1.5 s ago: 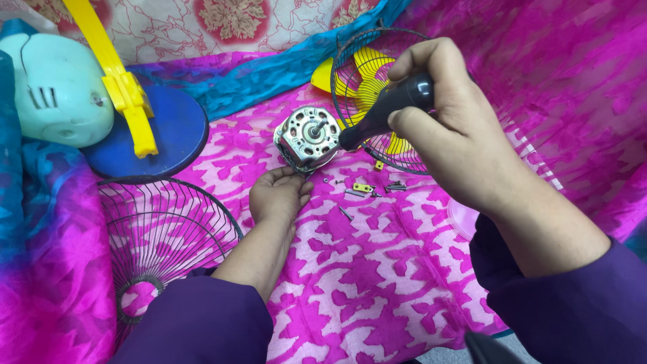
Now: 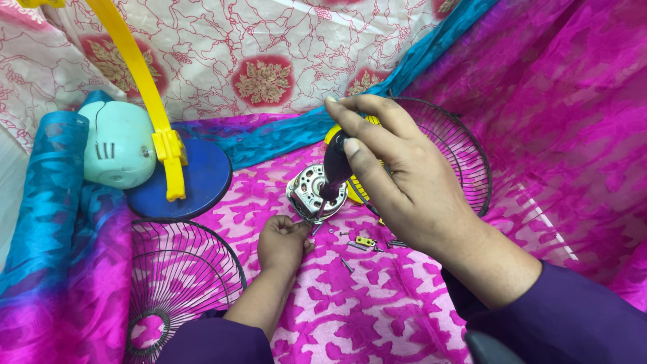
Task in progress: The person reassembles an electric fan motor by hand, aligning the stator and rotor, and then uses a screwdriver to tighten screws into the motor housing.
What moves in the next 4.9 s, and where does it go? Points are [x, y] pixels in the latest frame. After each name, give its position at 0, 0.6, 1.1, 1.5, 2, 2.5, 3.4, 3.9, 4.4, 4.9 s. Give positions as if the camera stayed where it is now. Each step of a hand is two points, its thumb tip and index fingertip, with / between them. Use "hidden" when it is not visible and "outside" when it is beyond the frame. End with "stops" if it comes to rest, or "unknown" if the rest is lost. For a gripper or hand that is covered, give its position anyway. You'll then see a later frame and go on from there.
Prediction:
black-handled screwdriver: [335, 170] [331, 172] [329, 173] [336, 173] [334, 177] [350, 170] [342, 172] stops
right hand: [347, 147]/[329, 102] [338, 141]/[343, 124] [336, 157]/[333, 125] [347, 148]/[351, 134] [347, 155]/[345, 136] [373, 158]/[363, 129] [365, 176]/[358, 137] [352, 174]/[355, 134] [332, 170]/[340, 131] [332, 165]/[343, 131]

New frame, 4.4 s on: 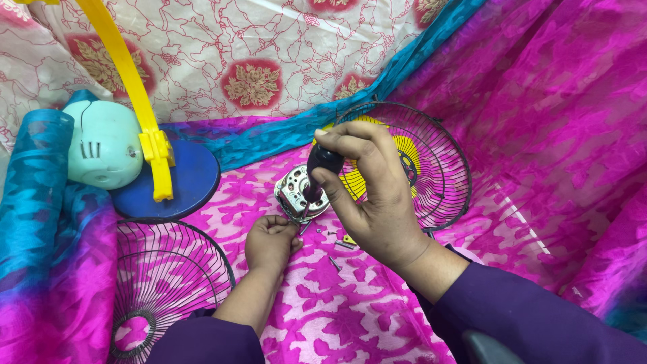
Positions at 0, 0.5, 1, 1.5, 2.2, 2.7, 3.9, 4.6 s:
left hand: [297, 225]/[287, 222] [296, 223]/[286, 223] [297, 224]/[286, 224] [296, 222]/[286, 223] [300, 229]/[284, 219] [306, 229]/[279, 217] [314, 225]/[282, 218] [306, 222]/[278, 218]
right hand: [313, 169]/[320, 131] [313, 164]/[324, 131] [304, 168]/[320, 140] [320, 159]/[338, 134] [321, 165]/[329, 137] [319, 159]/[326, 141] [294, 187]/[312, 142] [293, 185]/[313, 140]

